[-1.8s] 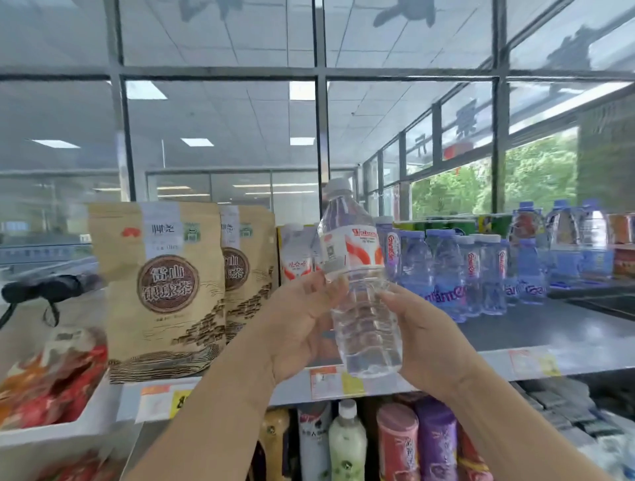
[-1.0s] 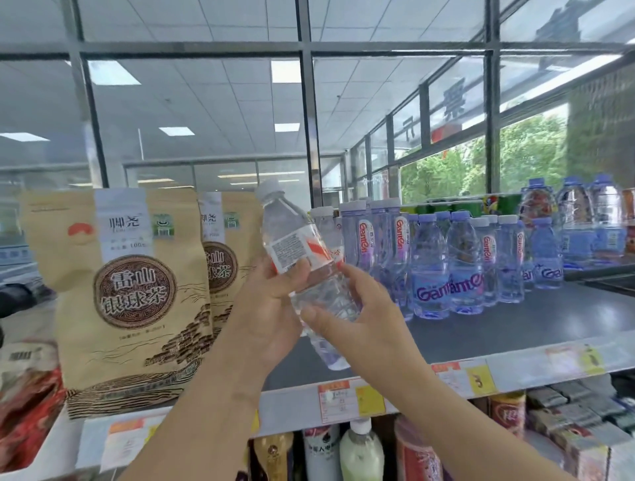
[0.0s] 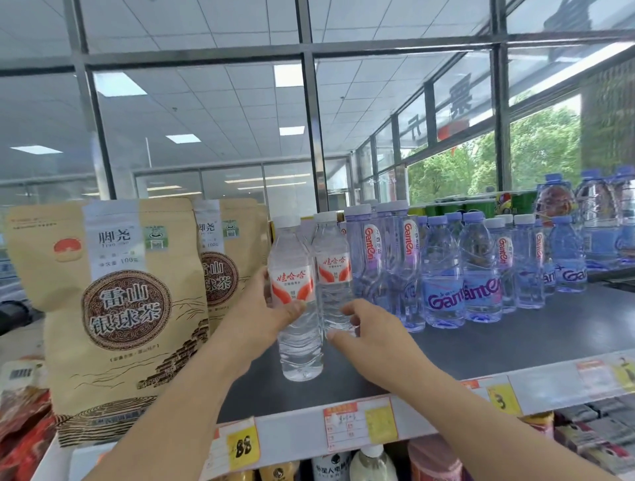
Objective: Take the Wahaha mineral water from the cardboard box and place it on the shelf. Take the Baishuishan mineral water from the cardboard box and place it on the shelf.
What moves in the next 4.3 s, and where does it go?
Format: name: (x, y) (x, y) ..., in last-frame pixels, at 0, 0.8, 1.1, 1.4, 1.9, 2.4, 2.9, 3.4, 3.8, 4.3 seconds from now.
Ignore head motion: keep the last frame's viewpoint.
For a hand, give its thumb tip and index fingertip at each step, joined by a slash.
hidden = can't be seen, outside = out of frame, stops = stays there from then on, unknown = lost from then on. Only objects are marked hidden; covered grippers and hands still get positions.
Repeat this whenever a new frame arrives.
left hand: (311, 305)/(290, 269) (318, 301)/(306, 266) (343, 308)/(310, 266) (463, 426)/(422, 379) outside outside outside outside unknown
right hand: (328, 327)/(340, 304) (340, 317)/(339, 304) (372, 340)/(368, 336) (518, 474)/(496, 441) outside outside outside outside outside outside

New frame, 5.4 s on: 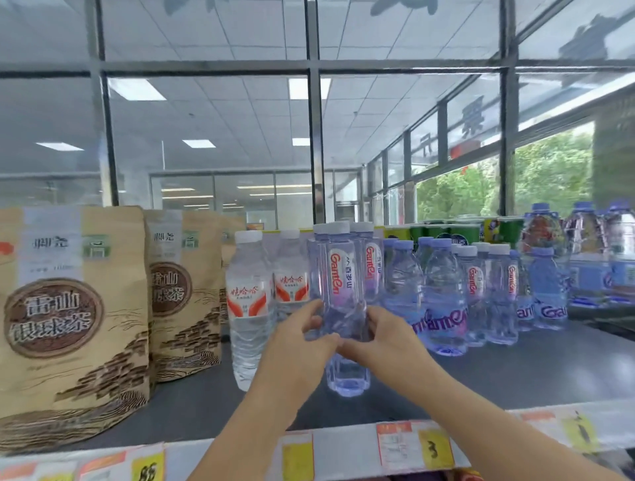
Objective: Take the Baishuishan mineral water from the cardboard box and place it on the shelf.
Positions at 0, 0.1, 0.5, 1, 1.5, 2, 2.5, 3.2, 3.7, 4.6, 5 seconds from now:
square Ganten Baishuishan bottle with white cap: (341, 307) (338, 306) (334, 302) (334, 295) stops
square Ganten Baishuishan bottle with white cap: outside outside outside outside outside outside outside outside outside (417, 295) (383, 301)
left hand: (336, 332)/(321, 293) (333, 332)/(317, 292) (340, 329)/(336, 290) (375, 353)/(372, 324) outside outside outside unknown
right hand: (333, 343)/(347, 329) (330, 341)/(341, 322) (328, 333)/(335, 313) (387, 367)/(387, 336) outside outside outside outside unknown

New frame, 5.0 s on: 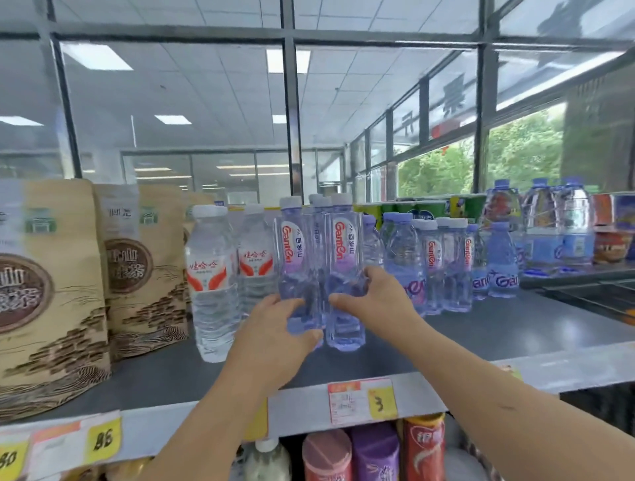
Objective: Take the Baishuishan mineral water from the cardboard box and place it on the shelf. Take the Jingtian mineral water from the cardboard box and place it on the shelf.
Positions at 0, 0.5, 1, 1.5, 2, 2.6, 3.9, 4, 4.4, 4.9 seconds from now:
round Jingtian bottle with blue label and cap: outside outside outside outside outside outside outside outside (525, 282) (389, 283)
left hand: (318, 328)/(308, 298) (319, 329)/(307, 299) (412, 480)/(399, 431) outside outside outside outside outside (522, 359)/(485, 294) (381, 338)/(369, 309)
right hand: (330, 297)/(352, 284) (325, 300)/(343, 274) (439, 472)/(429, 428) outside outside outside outside outside/(634, 471) (516, 331)/(510, 290) (381, 311)/(400, 287)

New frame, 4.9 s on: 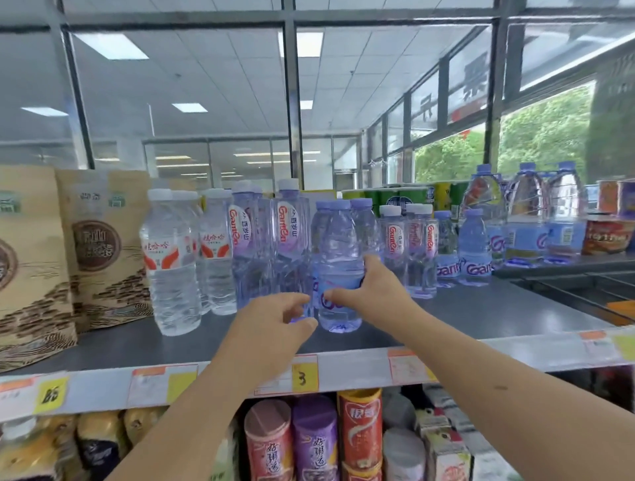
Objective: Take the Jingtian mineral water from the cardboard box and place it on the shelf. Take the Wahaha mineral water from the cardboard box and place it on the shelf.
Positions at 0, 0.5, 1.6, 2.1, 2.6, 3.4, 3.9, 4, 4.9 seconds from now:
left hand: (312, 316)/(310, 289) (316, 317)/(312, 295) outside outside outside unknown
right hand: (325, 293)/(352, 271) (317, 306)/(346, 257) outside outside outside outside unknown

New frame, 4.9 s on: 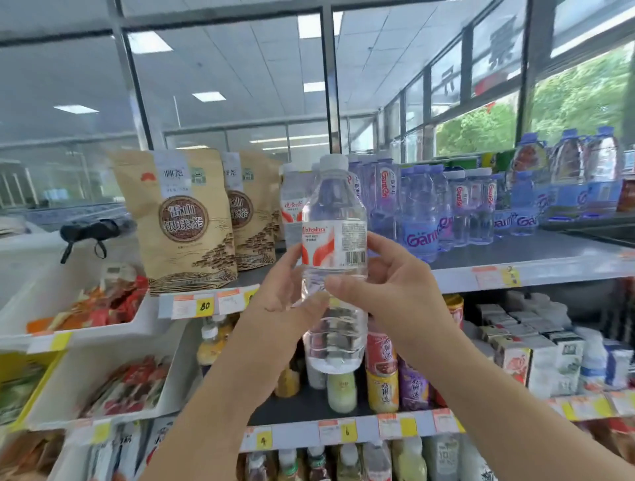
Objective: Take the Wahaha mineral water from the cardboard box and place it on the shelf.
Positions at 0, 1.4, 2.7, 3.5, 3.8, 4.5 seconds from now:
clear Wahaha water bottle with red and white label: (334, 266) (314, 202) (320, 215) (334, 248) hidden hidden
left hand: (335, 290)/(311, 237) (328, 239)/(322, 198) (307, 247)/(294, 216) (372, 350)/(361, 321) outside outside
right hand: (327, 283)/(338, 236) (301, 222)/(317, 207) (333, 240)/(338, 240) (385, 363)/(393, 367) outside outside

